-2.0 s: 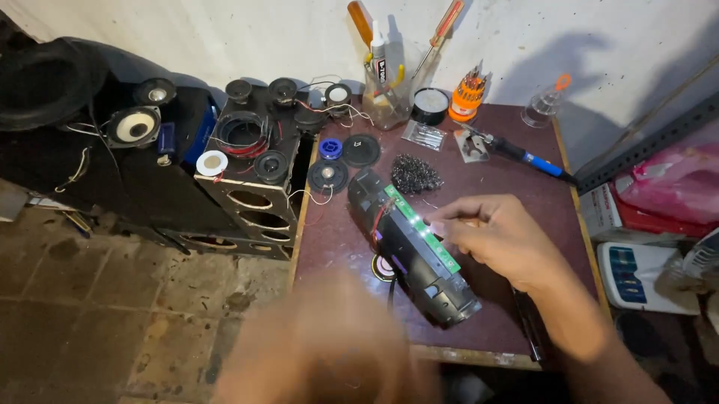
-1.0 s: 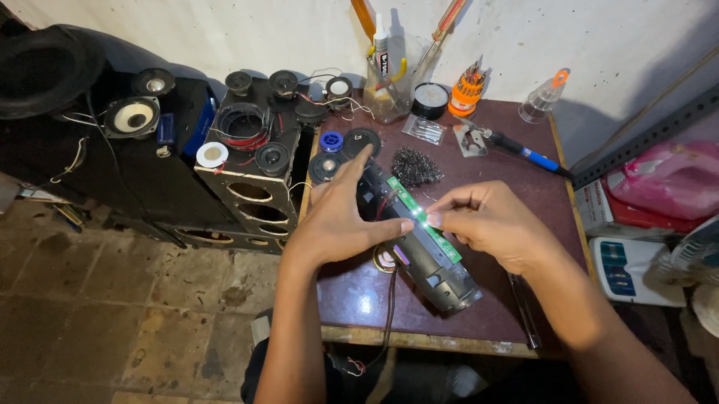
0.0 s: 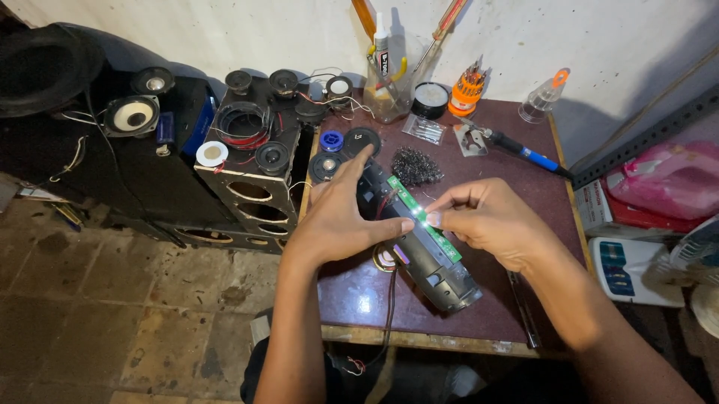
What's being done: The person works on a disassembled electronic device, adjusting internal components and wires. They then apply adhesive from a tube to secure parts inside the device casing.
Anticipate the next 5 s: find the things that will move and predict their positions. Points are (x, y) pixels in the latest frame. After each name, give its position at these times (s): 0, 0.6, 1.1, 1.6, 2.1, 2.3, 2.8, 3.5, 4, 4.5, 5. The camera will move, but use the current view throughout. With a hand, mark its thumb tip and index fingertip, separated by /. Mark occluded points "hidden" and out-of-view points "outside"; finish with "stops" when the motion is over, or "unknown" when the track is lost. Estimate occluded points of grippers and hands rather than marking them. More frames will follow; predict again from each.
right hand: (430, 217)/(425, 218) (429, 218)/(424, 218) (430, 218)/(425, 218) (432, 218)/(426, 218) (430, 218)/(424, 218) (430, 218)/(425, 219) (429, 218)/(425, 218) (429, 218)/(425, 219) (428, 219)/(424, 218) (427, 214)/(424, 216) (416, 201)/(397, 189)

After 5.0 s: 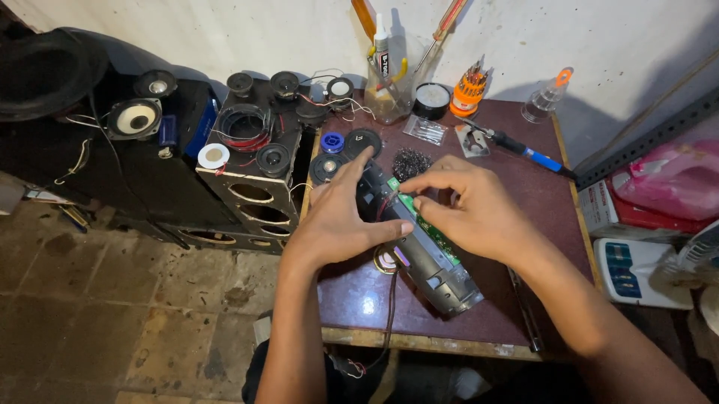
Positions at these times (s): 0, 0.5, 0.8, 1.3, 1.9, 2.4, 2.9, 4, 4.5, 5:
short thin wire: hidden hidden hidden hidden (459, 204) (450, 202) (446, 199) (413, 177) (412, 186) (416, 183)
left hand: (412, 227)/(370, 145) (412, 227)/(370, 146) (412, 226)/(370, 146) (412, 227)/(370, 146) (415, 226)/(373, 143) (408, 212)/(368, 133) (404, 200)/(361, 117) (389, 178)/(392, 187) (406, 188)/(404, 187) (393, 190)/(392, 197)
right hand: (417, 202)/(398, 191) (417, 202)/(397, 192) (417, 205)/(397, 195) (420, 198)/(404, 188) (511, 187)/(505, 183) (465, 206)/(475, 206) (468, 201)/(470, 202) (436, 163)/(431, 170) (428, 164)/(424, 178) (457, 150)/(443, 173)

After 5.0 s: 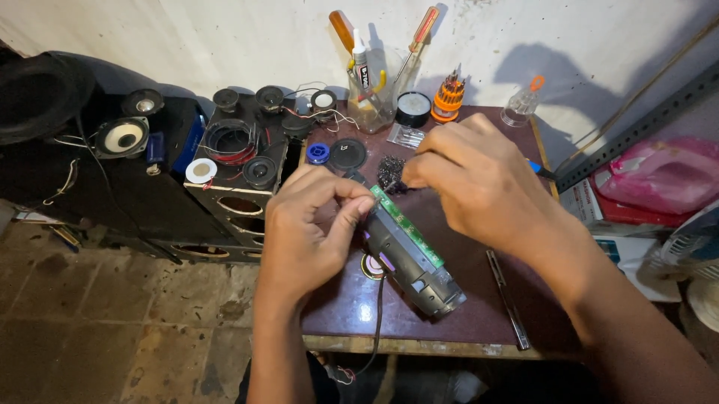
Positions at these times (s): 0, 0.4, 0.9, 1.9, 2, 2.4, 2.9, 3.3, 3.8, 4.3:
short thin wire: (388, 191) (388, 195) (363, 169) (361, 170) (362, 170) (361, 171) (353, 172) (342, 203) (330, 238) (319, 270)
left hand: (369, 198)/(368, 205) (377, 198)/(374, 203) (353, 178)/(356, 181) (355, 175)/(357, 176) (355, 175)/(357, 176) (354, 175)/(356, 177) (348, 176)/(350, 177) (392, 195)/(392, 195) (391, 240)/(389, 239) (318, 265)/(317, 256)
right hand: (428, 158)/(416, 180) (405, 178)/(402, 188) (398, 197)/(389, 192) (401, 207)/(395, 201) (401, 209)/(393, 202) (400, 214)/(390, 203) (406, 268)/(414, 212) (432, 234)/(433, 198) (440, 247)/(438, 231) (489, 243)/(482, 235)

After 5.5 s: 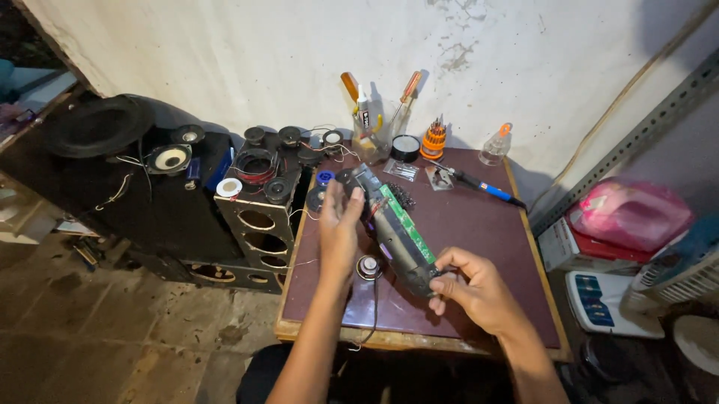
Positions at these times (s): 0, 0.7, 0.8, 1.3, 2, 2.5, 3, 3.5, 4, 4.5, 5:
left hand: (360, 192)/(334, 177) (361, 197)/(369, 180) (361, 197)/(369, 179) (362, 200)/(369, 182) (361, 203)/(374, 182) (363, 207)/(379, 183) stops
right hand: (429, 284)/(436, 278) (398, 238)/(403, 219) (392, 235)/(397, 219) (394, 234)/(399, 223) (399, 230)/(395, 225) stops

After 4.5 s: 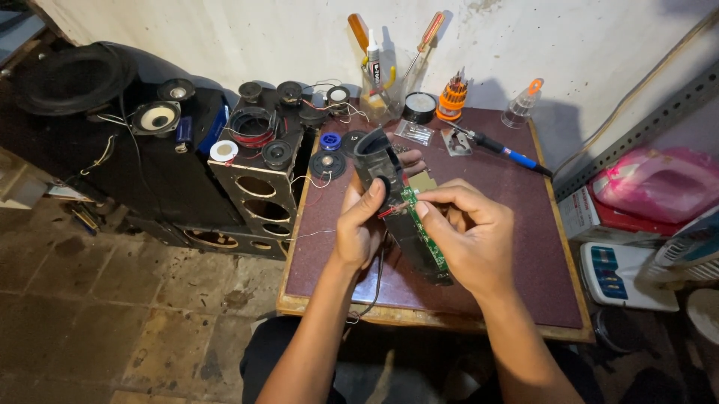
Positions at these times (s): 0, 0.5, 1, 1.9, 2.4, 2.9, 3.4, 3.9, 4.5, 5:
left hand: (382, 178)/(396, 149) (382, 177)/(396, 147) (380, 175)/(396, 146) (381, 176)/(397, 147) (381, 176)/(397, 148) (379, 175)/(395, 147) (371, 168)/(388, 147) (353, 162)/(397, 148) (348, 160)/(405, 149) (358, 151)/(404, 145)
right hand: (421, 206)/(415, 198) (419, 207)/(415, 201) (420, 206)/(416, 200) (421, 203)/(417, 199) (421, 207)/(417, 199) (421, 207)/(417, 197) (427, 217)/(420, 205) (420, 222)/(423, 202) (407, 233)/(437, 173) (430, 237)/(407, 211)

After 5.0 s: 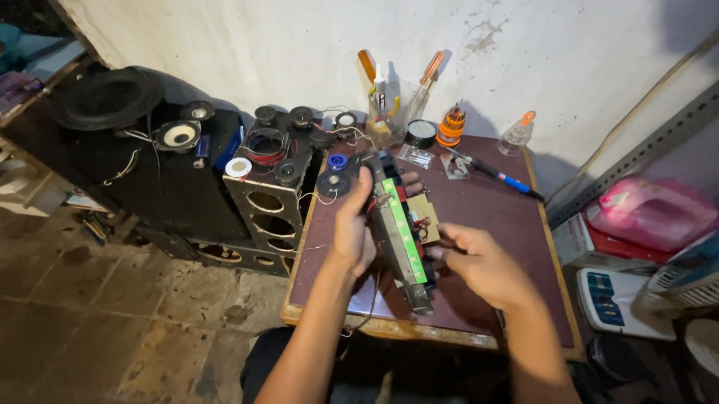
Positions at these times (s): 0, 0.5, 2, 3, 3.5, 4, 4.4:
black speaker casing with circuit boards: (398, 231) (412, 238) (383, 225) (356, 213) (362, 216) (372, 224) (406, 230)
white adhesive tube: (380, 94) (380, 94) (380, 94) (383, 86) (429, 64) (481, 209) (471, 252)
left hand: (365, 169)/(406, 166) (396, 153)/(400, 175) (362, 171)/(390, 188) (326, 166)/(344, 161) (332, 168)/(348, 165) (340, 174)/(348, 171) (395, 180)/(413, 191)
right hand: (428, 250)/(408, 226) (424, 255)/(418, 226) (416, 254)/(421, 210) (377, 67)/(392, 83) (444, 29)/(443, 43) (496, 174)/(483, 173) (460, 206)/(448, 211)

